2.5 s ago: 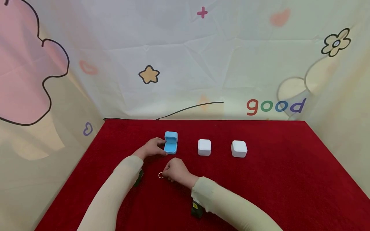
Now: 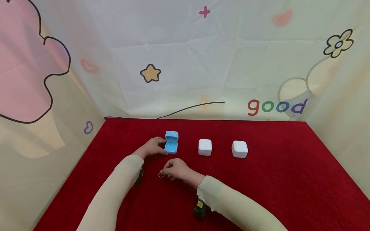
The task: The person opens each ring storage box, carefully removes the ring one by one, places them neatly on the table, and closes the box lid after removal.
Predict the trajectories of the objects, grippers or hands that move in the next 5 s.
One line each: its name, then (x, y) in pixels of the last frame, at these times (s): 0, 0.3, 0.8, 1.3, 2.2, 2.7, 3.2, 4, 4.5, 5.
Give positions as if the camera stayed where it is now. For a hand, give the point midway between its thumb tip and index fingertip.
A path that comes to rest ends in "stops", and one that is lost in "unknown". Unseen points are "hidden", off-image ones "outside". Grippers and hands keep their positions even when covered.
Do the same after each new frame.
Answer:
right hand: (165, 169) (166, 167) (169, 162) (170, 153) (176, 131) (179, 125) (181, 127) (179, 132) stops

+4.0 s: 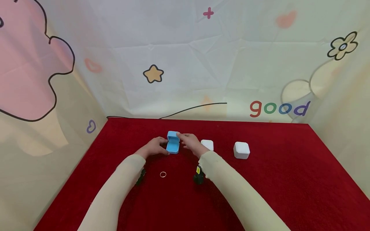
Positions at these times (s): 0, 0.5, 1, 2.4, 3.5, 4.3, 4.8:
right hand: (181, 133) (181, 133) (180, 134) (179, 135) (179, 137) (179, 139) (178, 140)

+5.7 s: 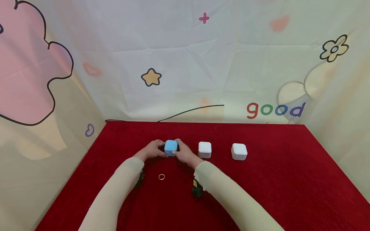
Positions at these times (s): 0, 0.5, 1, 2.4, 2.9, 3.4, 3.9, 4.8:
left hand: (171, 148) (171, 148) (171, 149) (161, 145) (158, 147) (165, 148) (182, 143) (200, 143)
right hand: (176, 144) (176, 144) (177, 144) (186, 151) (192, 154) (200, 153) (210, 148) (214, 144)

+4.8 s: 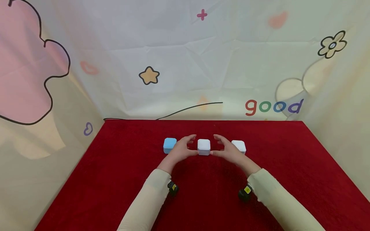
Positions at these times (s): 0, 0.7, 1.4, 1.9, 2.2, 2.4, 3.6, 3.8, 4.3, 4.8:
right hand: (212, 141) (209, 141) (207, 142) (205, 143) (206, 143) (206, 143) (206, 139) stops

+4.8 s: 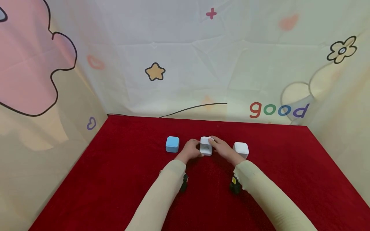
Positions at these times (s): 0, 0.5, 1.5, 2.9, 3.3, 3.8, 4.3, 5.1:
right hand: (209, 137) (209, 136) (209, 135) (214, 138) (210, 144) (209, 145) stops

